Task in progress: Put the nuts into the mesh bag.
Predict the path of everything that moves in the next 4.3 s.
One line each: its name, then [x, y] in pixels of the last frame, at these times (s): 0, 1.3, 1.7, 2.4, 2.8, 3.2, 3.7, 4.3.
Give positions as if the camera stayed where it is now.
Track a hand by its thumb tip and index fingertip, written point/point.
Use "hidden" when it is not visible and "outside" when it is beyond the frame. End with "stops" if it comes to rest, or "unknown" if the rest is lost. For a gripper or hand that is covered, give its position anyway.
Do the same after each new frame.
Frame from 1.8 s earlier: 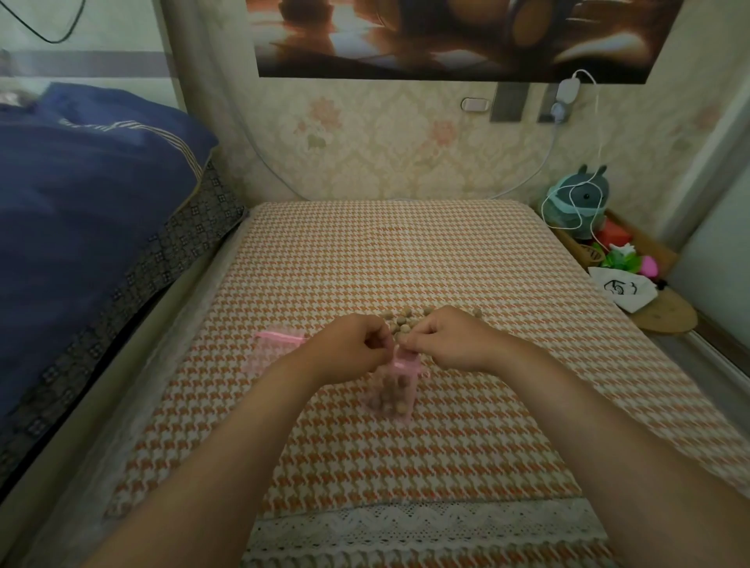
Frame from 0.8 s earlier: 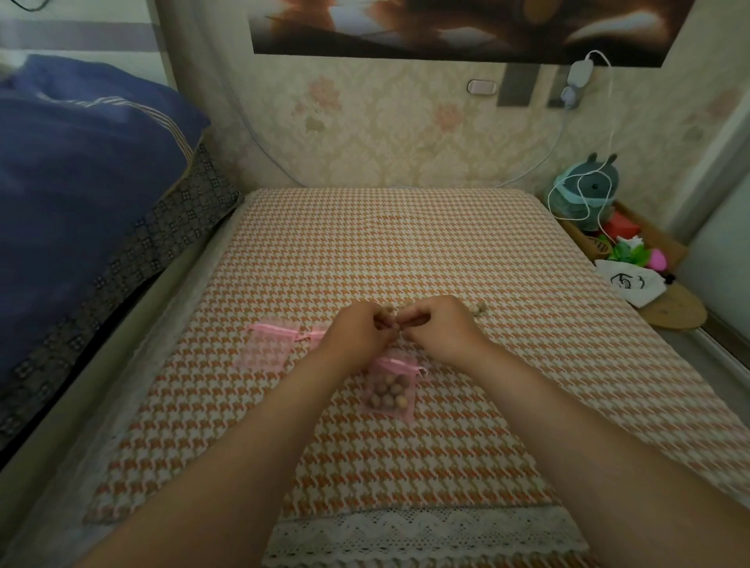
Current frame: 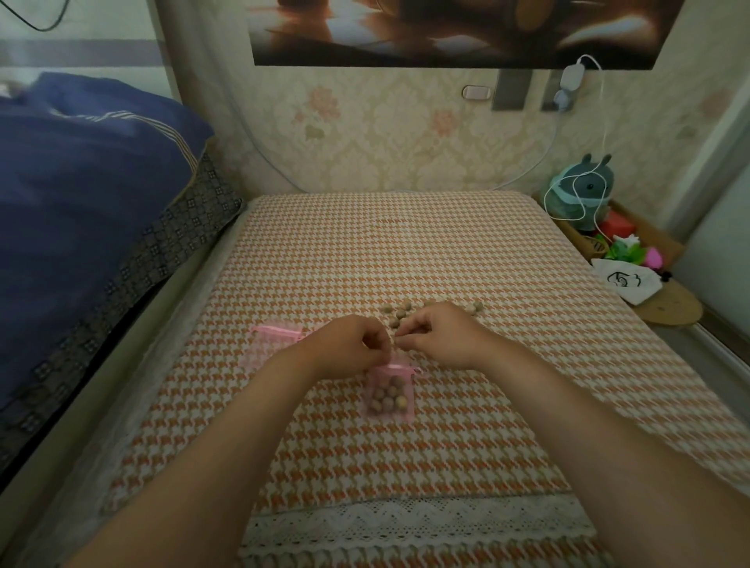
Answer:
pink mesh drawstring bag: [389, 392] [389, 392] [389, 392] [387, 396] [392, 366] [388, 372] [402, 365] [389, 360]
left hand: [387, 355]/[389, 356] [417, 337]/[417, 332] [414, 324]/[412, 322] [392, 376]/[383, 367] [390, 353]/[389, 342] [388, 361]/[382, 353] [393, 365]/[389, 333] [384, 339]/[387, 341]
right hand: [396, 338]/[394, 338] [435, 333]/[424, 333] [413, 327]/[412, 321] [393, 347]/[397, 358] [393, 326]/[400, 335] [391, 330]/[428, 352] [402, 336]/[386, 343] [405, 340]/[401, 339]

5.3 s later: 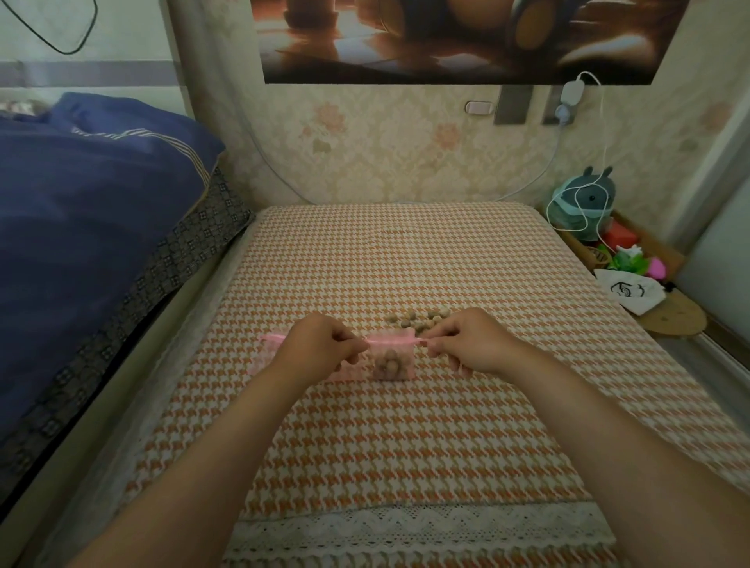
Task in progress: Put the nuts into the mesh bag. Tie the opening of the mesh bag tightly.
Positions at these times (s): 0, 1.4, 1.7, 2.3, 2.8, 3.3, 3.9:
pink mesh drawstring bag: [391, 356] [383, 362] [371, 366] [310, 313] stops
pink mesh drawstring bag: [349, 369] [349, 369] [349, 369] [349, 369] [349, 369] [246, 350] [316, 393]
left hand: [364, 341]/[355, 359] [356, 308]/[349, 327] [373, 362]/[364, 345] [305, 301]/[307, 310] [296, 302]/[293, 290] [312, 333]/[321, 324] [368, 349]/[370, 343]
right hand: [429, 343]/[425, 350] [410, 326]/[403, 332] [387, 345]/[391, 349] [327, 297]/[319, 303] [317, 319]/[323, 293] [329, 321]/[327, 319] [373, 354]/[375, 368]

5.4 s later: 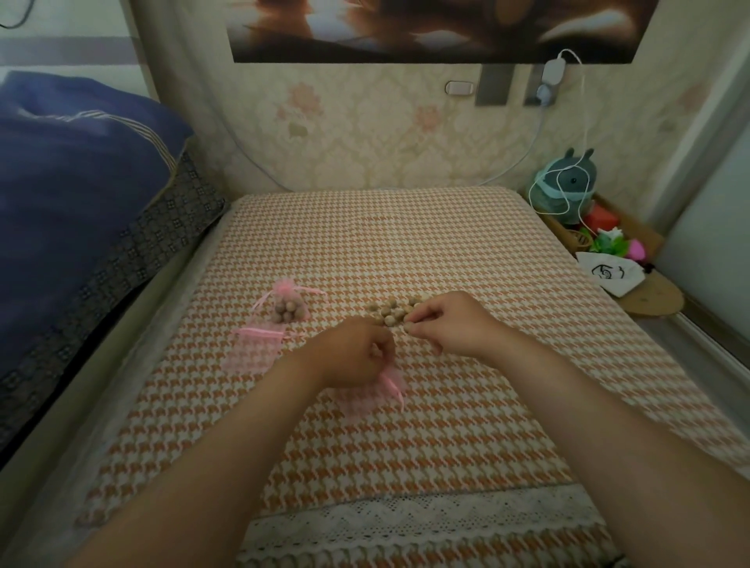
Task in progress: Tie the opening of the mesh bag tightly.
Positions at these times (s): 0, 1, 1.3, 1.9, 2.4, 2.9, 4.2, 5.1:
pink mesh drawstring bag: [370, 392] [389, 344] [391, 344] [384, 349] [386, 350] [381, 351] [366, 373] [366, 373]
small round tan nut: hidden [375, 305] [377, 314] [390, 365] [391, 363] [388, 365] hidden hidden
left hand: [383, 357]/[393, 362] [376, 314]/[375, 316] [365, 328]/[376, 316] [369, 313]/[377, 319] [377, 311]/[387, 311] [373, 313]/[381, 312] [380, 313]/[382, 307] [381, 307]/[376, 305]
right hand: [407, 327]/[406, 322] [379, 302]/[373, 298] [373, 313]/[372, 308] [414, 294]/[400, 294] [427, 326]/[427, 324] [378, 313]/[376, 308] [392, 311]/[380, 313] [381, 303]/[381, 306]

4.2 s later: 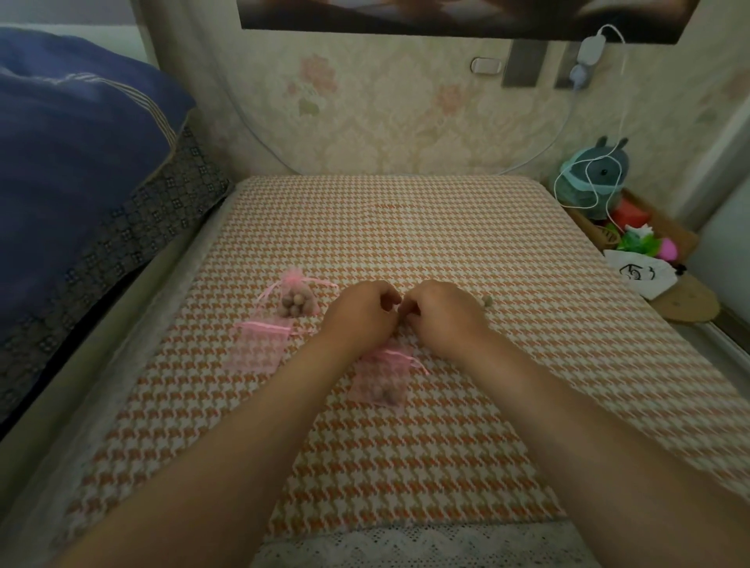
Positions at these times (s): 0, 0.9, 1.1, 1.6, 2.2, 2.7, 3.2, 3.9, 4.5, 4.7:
pink mesh drawstring bag: [381, 377] [381, 377] [381, 377] [378, 378] [376, 387] [376, 387] [376, 387] [369, 389] [385, 367] [387, 370]
left hand: [397, 310]/[399, 304] [400, 304]/[394, 301] [385, 329]/[389, 329] [375, 335]/[377, 340] [384, 312]/[386, 300] [387, 319]/[385, 312] [386, 317]/[389, 318] [381, 343]/[383, 350] [384, 324]/[387, 331] [395, 330]/[401, 339]
right hand: [411, 308]/[397, 310] [400, 300]/[400, 303] [399, 323]/[400, 324] [390, 332]/[396, 352] [406, 315]/[395, 309] [398, 318]/[388, 309] [395, 327]/[393, 319] [386, 353]/[391, 368] [407, 335]/[400, 342] [432, 336]/[413, 347]

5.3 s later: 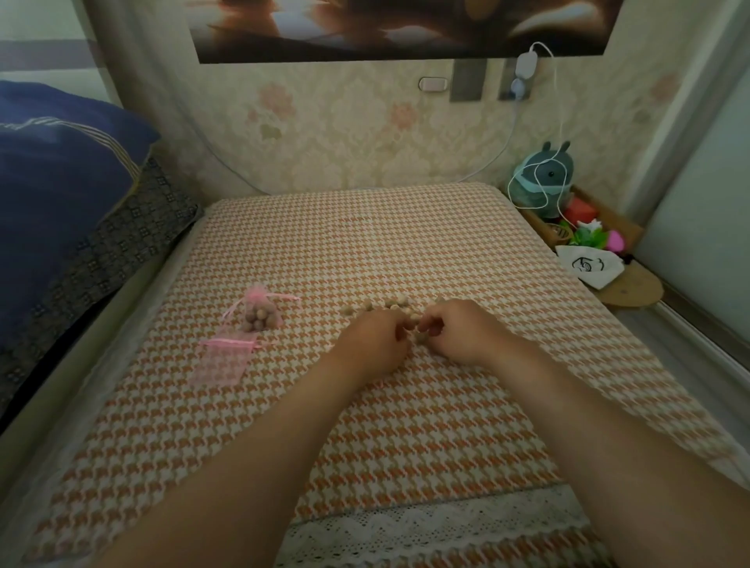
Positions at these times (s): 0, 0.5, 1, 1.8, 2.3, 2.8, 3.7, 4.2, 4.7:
pink mesh drawstring bag: [348, 376] [349, 378] [349, 378] [355, 368] [358, 368] [360, 370] [360, 370] [352, 371] [341, 362]
left hand: [407, 334]/[414, 323] [403, 306]/[396, 313] [355, 340]/[360, 340] [344, 326]/[340, 341] [346, 327]/[349, 329] [368, 319]/[373, 321] [369, 322]/[367, 315] [352, 332]/[346, 338] [344, 327]/[334, 341]
right hand: [424, 333]/[415, 331] [392, 321]/[398, 303] [360, 332]/[360, 330] [346, 331]/[355, 344] [370, 344]/[361, 331] [386, 320]/[376, 316] [371, 313]/[373, 308] [354, 322]/[353, 318] [341, 321]/[338, 319]

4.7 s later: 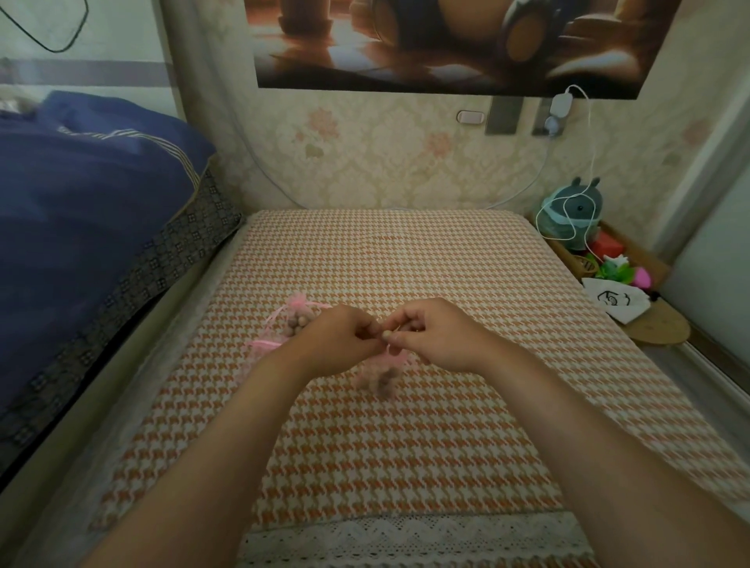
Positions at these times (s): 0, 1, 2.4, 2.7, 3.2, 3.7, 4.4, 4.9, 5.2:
pink mesh drawstring bag: [382, 372] [381, 342] [363, 338] [362, 339] [356, 341] [356, 339] [364, 346] [366, 347] [384, 343]
left hand: [388, 339]/[377, 352] [388, 306]/[379, 325] [347, 314]/[356, 307] [350, 319]/[356, 322] [346, 314]/[348, 321] [345, 312]/[348, 321] [357, 317]/[357, 328] [360, 316]/[362, 326] [377, 315]/[379, 324]
right hand: [386, 333]/[382, 332] [428, 334]/[422, 330] [394, 317]/[388, 304] [377, 321]/[373, 320] [356, 297]/[354, 291] [388, 300]/[380, 298] [382, 293]/[380, 289] [402, 281]/[396, 277] [412, 312]/[403, 301]

